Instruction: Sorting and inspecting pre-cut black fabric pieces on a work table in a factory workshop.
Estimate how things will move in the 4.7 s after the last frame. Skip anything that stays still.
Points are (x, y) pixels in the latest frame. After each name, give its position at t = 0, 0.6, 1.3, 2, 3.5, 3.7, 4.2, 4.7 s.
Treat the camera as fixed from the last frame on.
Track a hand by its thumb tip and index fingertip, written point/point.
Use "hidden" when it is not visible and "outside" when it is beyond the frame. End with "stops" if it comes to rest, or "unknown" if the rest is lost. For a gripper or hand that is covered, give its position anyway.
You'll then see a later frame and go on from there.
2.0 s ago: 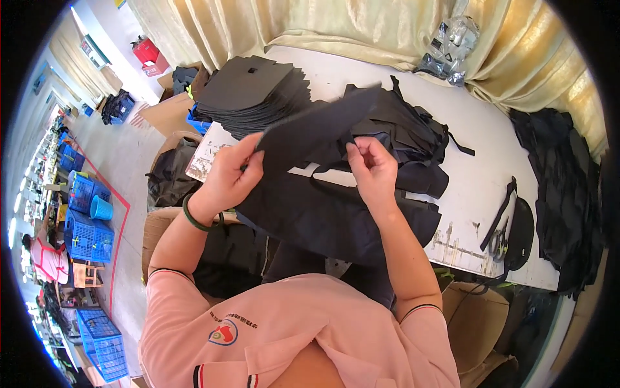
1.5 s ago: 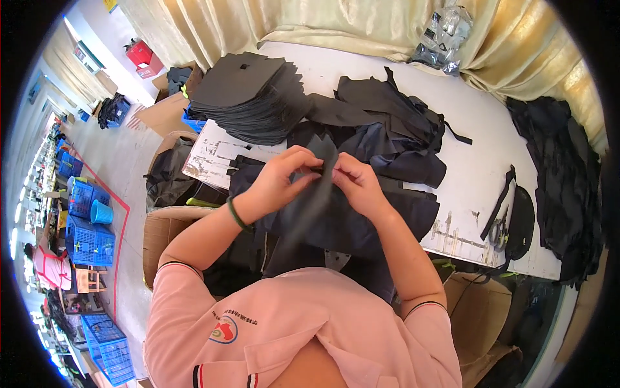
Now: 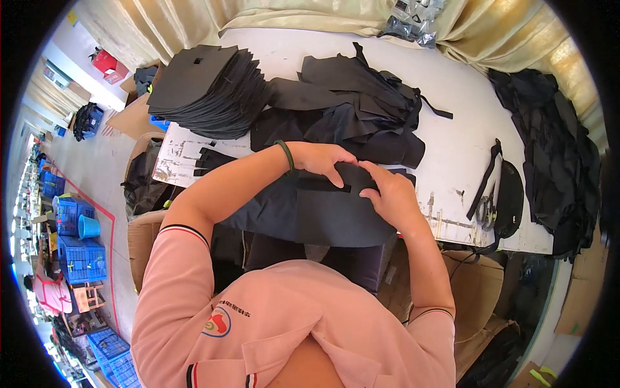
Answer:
dark grey foam panel with square hole: (344, 209) (341, 209) (356, 211) (326, 216) (326, 216) hidden hidden hidden
long black fabric piece with strap: hidden hidden (344, 101) (349, 116) (288, 236) (294, 207) (291, 199) (290, 208)
left hand: (342, 190)/(357, 179) (351, 186)/(370, 164) (332, 246)/(358, 213) (354, 109)/(352, 76) (197, 210)/(186, 200) (222, 188)/(210, 178) (215, 169)/(211, 162) (261, 169)/(264, 160)
right hand: (366, 195)/(365, 165) (370, 194)/(371, 166) (394, 113)/(394, 103) (356, 102)/(341, 90) (374, 227)/(378, 223) (378, 193)/(385, 188) (343, 229)/(340, 193) (277, 178)/(273, 142)

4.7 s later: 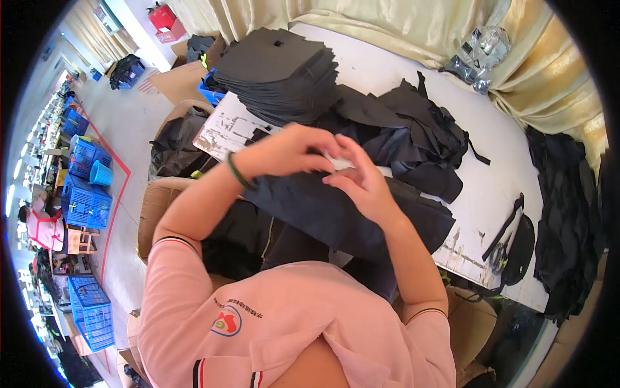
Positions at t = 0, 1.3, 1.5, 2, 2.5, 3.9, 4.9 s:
dark grey foam panel with square hole: (267, 55) (326, 106) (328, 112) (346, 154) (339, 192) (391, 227) (397, 226)
left hand: (326, 167)/(329, 160) (273, 133)/(281, 124) (275, 135)/(283, 128) (281, 175)/(313, 161) (336, 169)/(340, 156) (388, 206)/(399, 196) (360, 251)/(390, 226)
right hand: (338, 180)/(342, 145) (361, 133)/(362, 128) (360, 144)/(361, 137) (368, 148)/(366, 144) (354, 160)/(353, 161) (407, 214)/(413, 187) (416, 199)/(422, 184)

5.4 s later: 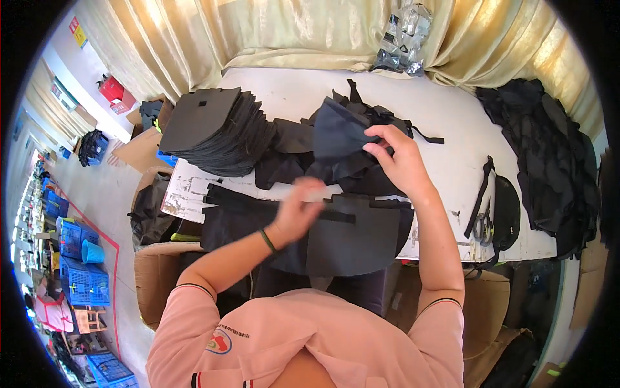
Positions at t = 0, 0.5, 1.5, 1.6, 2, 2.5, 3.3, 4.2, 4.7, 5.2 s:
dark grey foam panel with square hole: (199, 119) (199, 119) (199, 119) (199, 119) (199, 119) (199, 119) (199, 119) (283, 176) (285, 220) (296, 225)
long black fabric piece with strap: (341, 136) (351, 188) (282, 270) (285, 279) (297, 237) (293, 234) (277, 236) stops
left hand: (319, 206)/(321, 187) (347, 177)/(356, 159) (190, 242)/(194, 232) (191, 254)/(195, 243) (224, 225)/(222, 210) (213, 208)/(213, 199) (208, 143)/(198, 116) (230, 213)/(245, 194) (288, 219)/(286, 202) (248, 193)/(245, 190)
right hand: (370, 148)/(371, 136) (364, 198)/(374, 195) (367, 288)/(360, 281) (368, 291)/(361, 283) (376, 217)/(369, 205) (346, 257)/(338, 225) (296, 209)/(294, 206) (310, 182)/(314, 182) (301, 203)/(298, 204) (325, 207)/(316, 191)

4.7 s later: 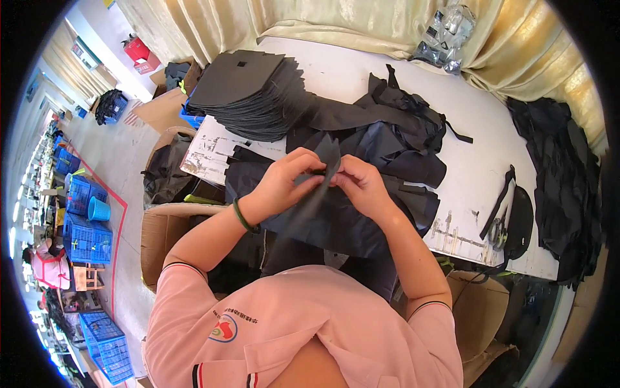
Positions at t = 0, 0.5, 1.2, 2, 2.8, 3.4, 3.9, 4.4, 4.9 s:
dark grey foam panel with square hole: (318, 189) (327, 197) (373, 219) (376, 219) (383, 220) stops
long black fabric piece with strap: hidden (361, 117) (361, 117) (361, 117) (362, 119) (376, 124) (381, 116) (381, 131) (338, 162)
left hand: (321, 188)/(322, 171) (284, 156)/(282, 153) (312, 168)/(316, 146) (366, 205)/(390, 188) (349, 253)/(377, 221) (386, 119)/(386, 97) (381, 110)/(369, 108) (383, 142)/(386, 111) (315, 124)/(316, 110)
right hand: (335, 175)/(332, 175) (357, 183)/(349, 165) (389, 204)/(387, 178) (389, 205)/(388, 177) (409, 138)/(415, 122) (390, 119)/(391, 106) (370, 132)/(406, 96) (405, 127)/(408, 117) (338, 229)/(342, 226)

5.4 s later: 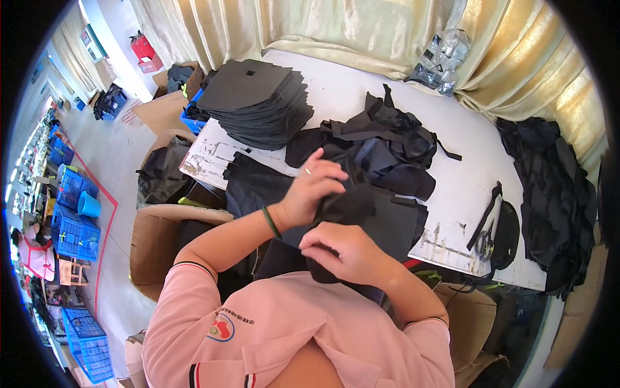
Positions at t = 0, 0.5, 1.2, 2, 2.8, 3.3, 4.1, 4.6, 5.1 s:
dark grey foam panel with square hole: (242, 85) (242, 85) (242, 85) (242, 85) (242, 85) (242, 85) (244, 85) (242, 81) (305, 123)
long black fabric piece with strap: (344, 204) (332, 209) (328, 217) (291, 230) (319, 215) (313, 214) (319, 214) stops
left hand: (334, 199)/(340, 190) (324, 193)/(342, 173) (298, 219)/(326, 202) (210, 201)/(216, 193) (256, 177)/(254, 170) (227, 161)/(229, 160) (245, 112)/(242, 94) (241, 101)/(241, 90) (266, 152)/(271, 144)
right hand: (311, 254)/(310, 247) (315, 283)/(311, 278) (335, 291)/(330, 287) (390, 275)/(389, 271) (370, 225)/(372, 204) (357, 241)/(359, 209) (319, 188)/(317, 185) (304, 191)/(303, 189) (341, 152)/(344, 156)

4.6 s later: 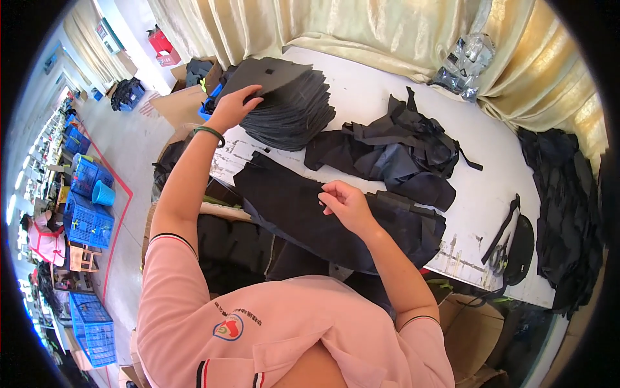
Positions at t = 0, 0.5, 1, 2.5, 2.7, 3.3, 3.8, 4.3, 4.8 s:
dark grey foam panel with square hole: (262, 80) (327, 128) (341, 201) (382, 241) (385, 242) (385, 240) (392, 237) stops
long black fabric piece with strap: hidden hidden hidden hidden hidden (396, 163) (396, 163) (398, 158) (387, 133)
left hand: (260, 100)/(260, 88) (285, 156)/(291, 148) (323, 201)/(335, 170) (374, 220)/(388, 208) (375, 227)/(390, 216) (373, 224)/(392, 208) (358, 257)/(385, 234) (370, 227)/(383, 188) (356, 108)/(371, 93)
right hand: (322, 196)/(321, 194) (362, 159)/(365, 163) (350, 180)/(350, 176) (394, 230)/(396, 203) (398, 231)/(398, 203) (399, 225)/(398, 201) (401, 218)/(404, 201) (416, 145)/(414, 143) (412, 140)/(416, 121)

